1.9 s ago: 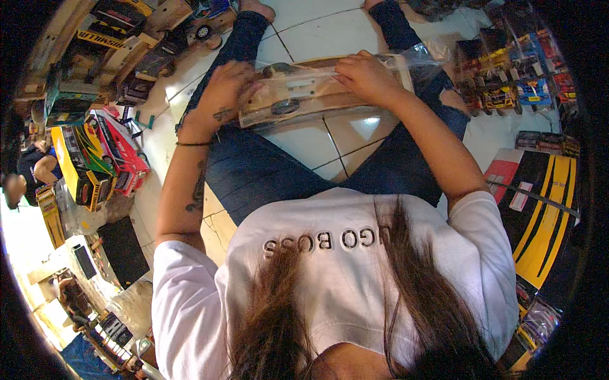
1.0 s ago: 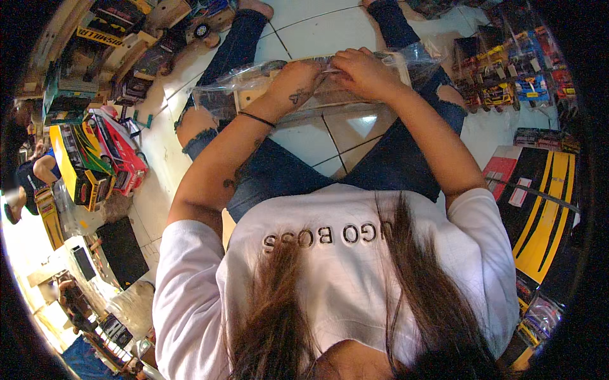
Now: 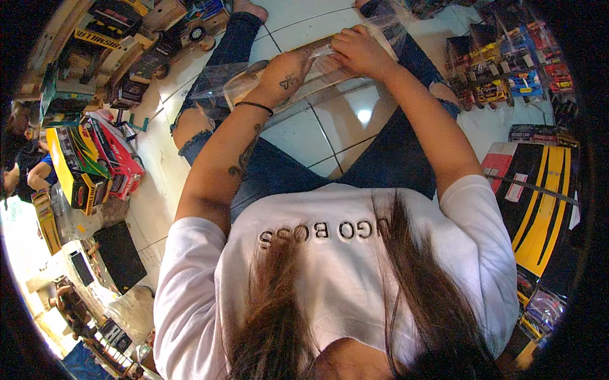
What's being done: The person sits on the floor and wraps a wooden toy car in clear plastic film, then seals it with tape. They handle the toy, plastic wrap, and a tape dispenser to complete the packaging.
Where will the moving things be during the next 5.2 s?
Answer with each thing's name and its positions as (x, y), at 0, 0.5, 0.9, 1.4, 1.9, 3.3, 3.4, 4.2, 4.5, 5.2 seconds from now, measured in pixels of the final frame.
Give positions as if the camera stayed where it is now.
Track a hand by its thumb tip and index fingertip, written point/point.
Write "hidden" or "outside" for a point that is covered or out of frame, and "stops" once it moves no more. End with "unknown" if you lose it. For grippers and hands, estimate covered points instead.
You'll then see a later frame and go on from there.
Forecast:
red and black wooden toy bus: (312, 72) (310, 72) (306, 68) (309, 71) (300, 78) (310, 69) (311, 70) (304, 69) (300, 77) (305, 73)
clear plastic wrap: (314, 65) (315, 65) (308, 61) (314, 61) (296, 72) (312, 60) (312, 60) (303, 64) (297, 70) (308, 67)
left hand: (314, 60)/(305, 64) (313, 60)/(302, 64) (312, 64)/(302, 60) (316, 64)/(305, 60) (220, 133)/(217, 125) (308, 62)/(305, 64) (307, 63)/(304, 64) (300, 70)/(292, 59) (234, 133)/(227, 129) (306, 67)/(295, 64)
right hand: (332, 60)/(335, 50) (448, 143)/(471, 144) (329, 61)/(325, 47) (372, 18)/(367, 0) (317, 64)/(319, 60) (348, 46)/(340, 40) (356, 42)/(349, 36) (311, 60)/(315, 57) (309, 61)/(312, 61) (306, 61)/(310, 59)

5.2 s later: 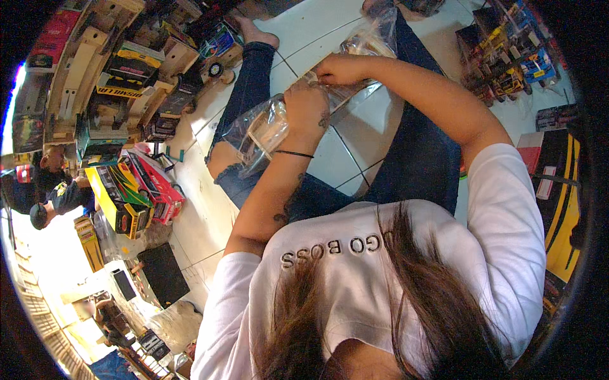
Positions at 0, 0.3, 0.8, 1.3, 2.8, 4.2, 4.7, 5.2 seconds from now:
clear plastic wrap: (324, 90) (325, 88) (326, 88) (326, 86) (327, 88) (330, 88) (328, 78) (329, 88)
green and orange tape dispenser: hidden hidden hidden hidden (313, 49) (370, 152) (478, 155) (469, 151)
left hand: (321, 91)/(310, 89) (318, 91)/(311, 87) (327, 88)/(315, 89) (321, 89)/(316, 92) (333, 95)/(334, 92) (327, 94)/(323, 94) (327, 69)/(325, 58) (313, 52)/(314, 69)
right hand: (320, 85)/(325, 81) (320, 84)/(323, 81) (321, 83)/(324, 80) (384, 64)/(381, 49) (301, 44)/(305, 34) (371, 152)/(371, 132) (482, 161)/(494, 152) (323, 113)/(358, 85)

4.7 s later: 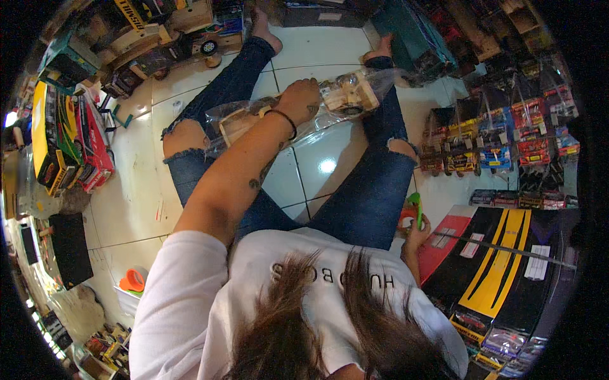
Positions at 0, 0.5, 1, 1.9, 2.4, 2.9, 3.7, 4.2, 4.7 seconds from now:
red and black wooden toy bus: (300, 109) (301, 117) (355, 148) (351, 163) (357, 166) (360, 163) (359, 179) (353, 170) (356, 190)
clear plastic wrap: (309, 104) (306, 113) (359, 139) (360, 157) (360, 157) (353, 161) (366, 204) (356, 169) (363, 196)
left hand: (314, 96)/(315, 86) (308, 76)/(296, 90) (313, 129)/(313, 104) (319, 95)/(299, 26) (364, 85)/(357, 50) (410, 96)/(411, 47) (343, 226)/(403, 180) (373, 91)/(368, 63) (332, 237)/(389, 204)
right hand: (415, 218)/(428, 213) (292, 134)/(333, 121) (357, 108)/(369, 75) (439, 63)/(426, 25) (397, 125)/(383, 65) (385, 69)/(368, 66) (365, 191)/(364, 148) (367, 133)/(369, 77) (376, 101)/(352, 90)

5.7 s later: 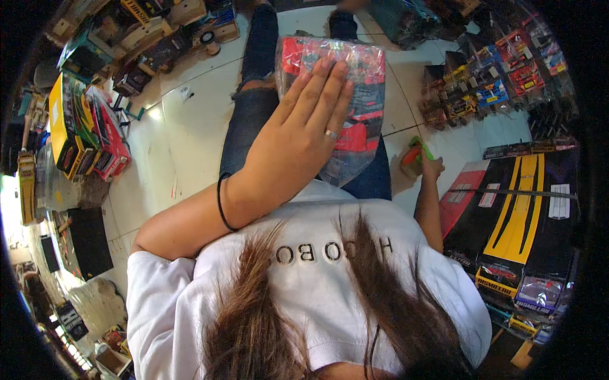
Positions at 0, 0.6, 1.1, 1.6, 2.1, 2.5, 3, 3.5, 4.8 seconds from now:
red and black wooden toy bus: (333, 97) (330, 96) (336, 110) (327, 100) (330, 109) (329, 106) (324, 60) (345, 78) (338, 77)
clear plastic wrap: (335, 97) (328, 97) (346, 121) (326, 95) (331, 104) (328, 110) (323, 60) (345, 70) (338, 77)
green and orange tape dispenser: (416, 158) (426, 38) (166, 119) (439, 111) (407, 123) (410, 128) (410, 128) (410, 128) (404, 140)
left hand: (326, 127)/(344, 83) (331, 131)/(348, 85) (330, 134)/(349, 92) (325, 139)/(345, 99) (292, 155)/(299, 120) (368, 87)/(366, 73) (316, 31)/(304, 21) (336, 71)/(278, 16) (334, 121)/(344, 75)
right hand: (417, 152)/(438, 158) (465, 49)/(466, 16) (301, 59)/(232, 59) (495, 140)/(472, 108) (411, 136)/(405, 118) (409, 109)/(411, 101) (381, 27)/(333, 20) outside (407, 140)/(417, 137)

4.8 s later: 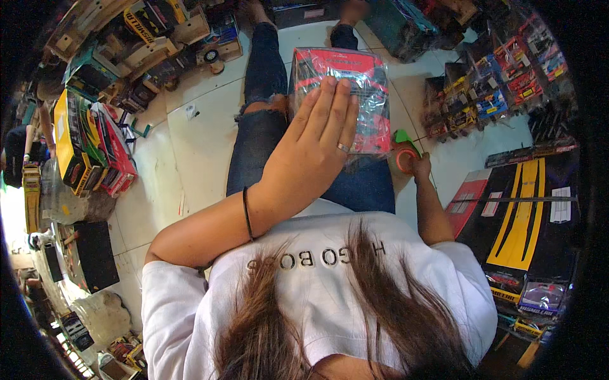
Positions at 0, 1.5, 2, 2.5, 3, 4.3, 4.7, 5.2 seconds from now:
red and black wooden toy bus: (343, 103) (331, 106) (350, 103) (316, 109) (327, 50) (285, 132) (323, 142) (324, 152)
clear plastic wrap: (343, 103) (335, 101) (347, 106) (312, 109) (322, 51) (273, 147) (322, 150) (325, 155)
green and orange tape dispenser: (406, 153) (440, 113) (393, 149) stops
left hand: (339, 145)/(348, 100) (327, 151)/(341, 111) (307, 169)/(293, 67) (264, 58)/(302, 76) (325, 95)/(267, 34) (272, 86)/(285, 100) (276, 122)/(280, 103) (302, 164)/(298, 150)
right hand: (409, 153)/(419, 149) (460, 139)/(441, 113) (397, 138)/(403, 121) (362, 54)/(318, 63) (371, 1)/(325, 14) (351, 76)/(352, 75) (355, 108)/(345, 98) (363, 157)/(371, 138)

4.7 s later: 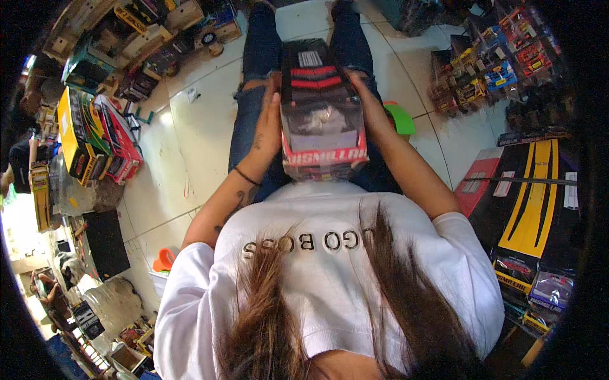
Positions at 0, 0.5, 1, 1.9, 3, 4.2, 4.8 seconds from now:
left hand: (271, 95)/(277, 77) (296, 134)/(289, 119) (313, 116)/(311, 108) (295, 123)/(292, 117) (299, 125)/(295, 114) (323, 98)/(316, 94) (322, 98)/(318, 95)
right hand: (353, 76)/(344, 69) (359, 123)/(367, 103) (338, 111)/(345, 103) (350, 122)/(355, 113) (347, 115)/(351, 104) (338, 97)/(333, 77) (339, 106)/(335, 86)

